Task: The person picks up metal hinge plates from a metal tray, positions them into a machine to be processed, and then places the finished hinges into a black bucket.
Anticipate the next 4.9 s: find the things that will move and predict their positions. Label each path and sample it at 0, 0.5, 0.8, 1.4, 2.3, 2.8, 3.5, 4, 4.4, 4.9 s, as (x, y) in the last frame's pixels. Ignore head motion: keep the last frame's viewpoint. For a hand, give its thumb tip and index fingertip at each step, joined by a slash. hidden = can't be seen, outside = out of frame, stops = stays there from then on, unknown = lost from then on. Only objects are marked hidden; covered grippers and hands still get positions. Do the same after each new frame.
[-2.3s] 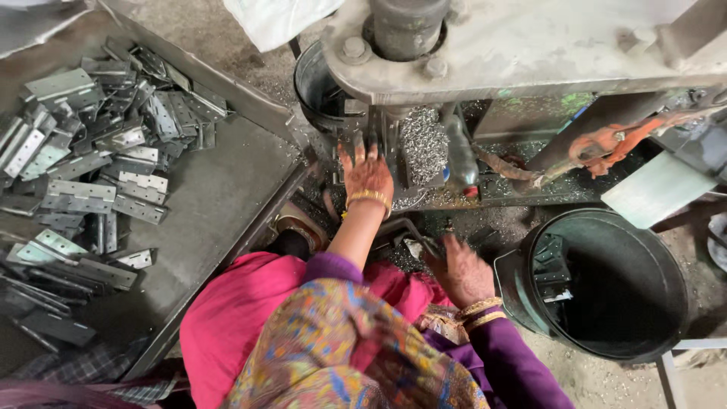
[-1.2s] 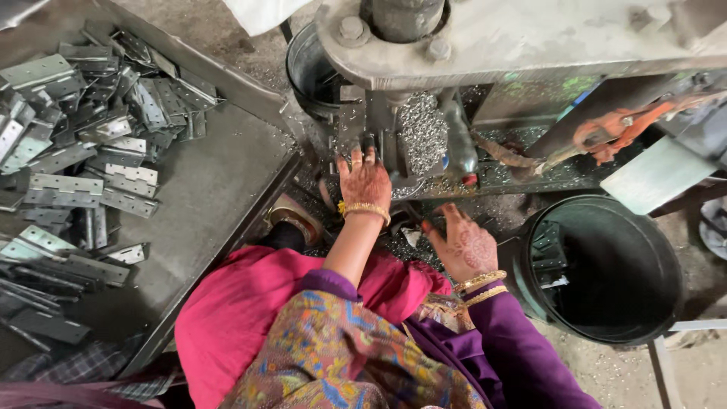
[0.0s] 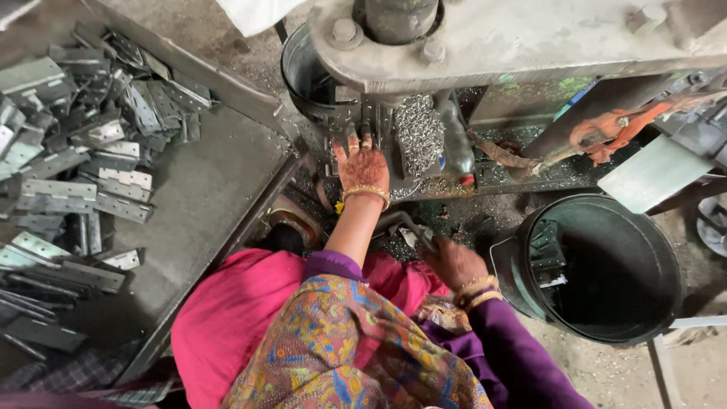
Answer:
bent metal press lever: (413, 227) (414, 231) (415, 244) (407, 228) (441, 196) (434, 199) (436, 194) (427, 203) (421, 208) (416, 214)
left hand: (374, 160)/(372, 152) (372, 161)/(370, 150) (376, 157)/(374, 146) (248, 188)/(251, 186) (112, 252)/(92, 250) (63, 283)/(30, 289) (153, 264)/(119, 268) (184, 241)/(154, 248) (216, 200)/(214, 202) (186, 221)/(155, 209)
right hand: (425, 258)/(437, 255) (422, 260)/(438, 260) (426, 268)/(436, 260) (431, 226)/(445, 212) (484, 185)/(483, 185) (472, 191)/(470, 195) (465, 185)/(466, 189) (456, 196)/(462, 196) (445, 197)/(460, 202) (445, 204)/(459, 212)

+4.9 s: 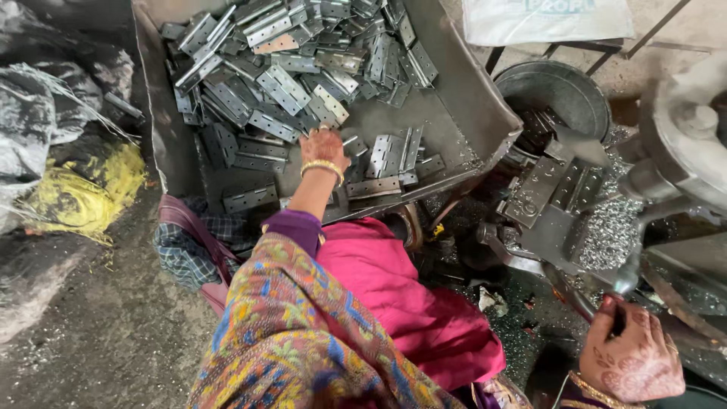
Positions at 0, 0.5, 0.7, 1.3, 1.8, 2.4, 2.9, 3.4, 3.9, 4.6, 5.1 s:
bent metal press lever: (562, 290) (559, 289) (559, 290) (564, 292) (571, 288) (521, 316) (520, 315) (525, 313) (525, 312) (600, 295) (550, 291)
metal hinge plate: hidden (355, 168) (348, 169) (365, 169) (537, 225) (547, 206) (564, 194) (579, 189) (574, 173) (584, 190) hidden
left hand: (346, 162)/(331, 138) (365, 188)/(359, 170) (358, 191)/(353, 177) (358, 179)/(360, 163) (523, 214)/(527, 194) (549, 235)/(540, 224) (550, 223)/(550, 211) (555, 220)/(558, 207) (557, 208)/(554, 197) (573, 227)/(562, 225) (555, 231)/(545, 223)
right hand: (607, 302)/(613, 318) (596, 302)/(604, 311) (598, 306)/(606, 315) (592, 306)/(603, 311) (585, 313)/(605, 312) (517, 347)/(531, 344) (518, 346)/(528, 345) (515, 344)/(524, 348) (509, 353)/(529, 340) (610, 308)/(628, 309) (556, 321)/(581, 314)

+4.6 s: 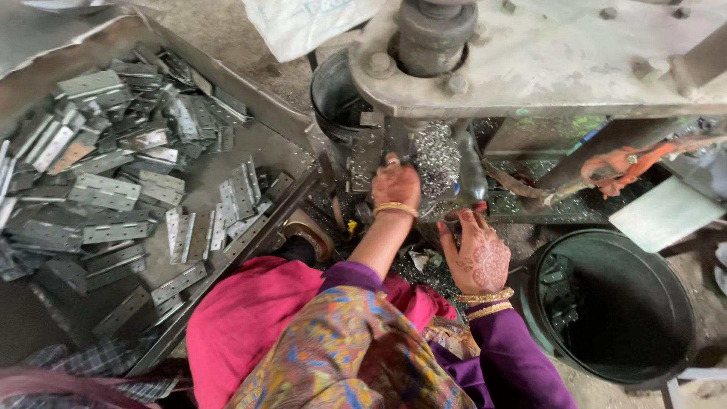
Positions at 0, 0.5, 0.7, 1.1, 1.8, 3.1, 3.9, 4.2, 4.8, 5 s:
bent metal press lever: (432, 220) (420, 232) (424, 257) (424, 259) (428, 253) (419, 246) (415, 249) (413, 237) (428, 236) (425, 239)
metal hinge plate: hidden (381, 162) (382, 162) (383, 153) (386, 141) (380, 129) (386, 143) stops
metal hinge plate: hidden hidden hidden hidden hidden hidden (217, 216) (214, 196) (229, 204) (224, 206)
left hand: (407, 173)/(402, 176) (393, 186)/(387, 182) (391, 186)/(385, 179) (387, 184)/(386, 173) (387, 175)/(386, 165) (385, 176)/(383, 165) (292, 211)/(284, 190) (255, 215)/(225, 199) (239, 218)/(239, 209) (233, 211)/(236, 210)
right hand: (441, 226)/(455, 218) (434, 253)/(451, 235) (431, 288)/(440, 272) (432, 282)/(443, 280) (433, 280)/(448, 279) (428, 279)/(440, 275) (440, 273)/(451, 259) (429, 244)/(445, 233) (451, 252)/(464, 232) (443, 253)/(458, 230)

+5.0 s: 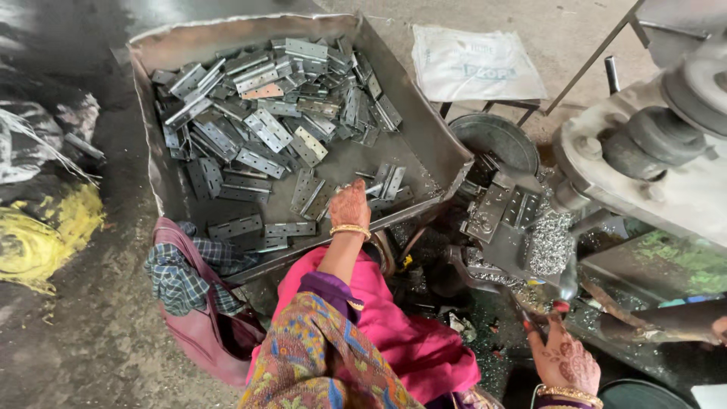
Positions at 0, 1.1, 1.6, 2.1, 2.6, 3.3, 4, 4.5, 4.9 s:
bent metal press lever: (515, 304) (508, 306) (491, 320) (493, 319) (492, 313) (528, 294) (526, 295) (489, 324) (488, 323)
metal hinge plate: (359, 182) (503, 221) (498, 218) (508, 214) (517, 206) (518, 260) hidden hidden hidden
metal hinge plate: hidden hidden hidden hidden hidden (480, 247) (502, 244) (506, 226) (512, 215)
left hand: (360, 189)/(361, 190) (503, 247)/(498, 239) (501, 240)/(499, 231) (500, 238)/(498, 229) (506, 231)/(504, 223) (495, 271)/(503, 258) (498, 258)/(493, 250) (500, 248)/(497, 239) (506, 239)/(504, 229)
right hand: (529, 327)/(551, 314) (506, 337)/(528, 323) (494, 357)/(503, 362) (495, 351)/(502, 356) (492, 355)/(494, 358) (541, 301)/(555, 297) (533, 310)/(552, 303) (484, 354)/(493, 357) (488, 350)/(501, 347)

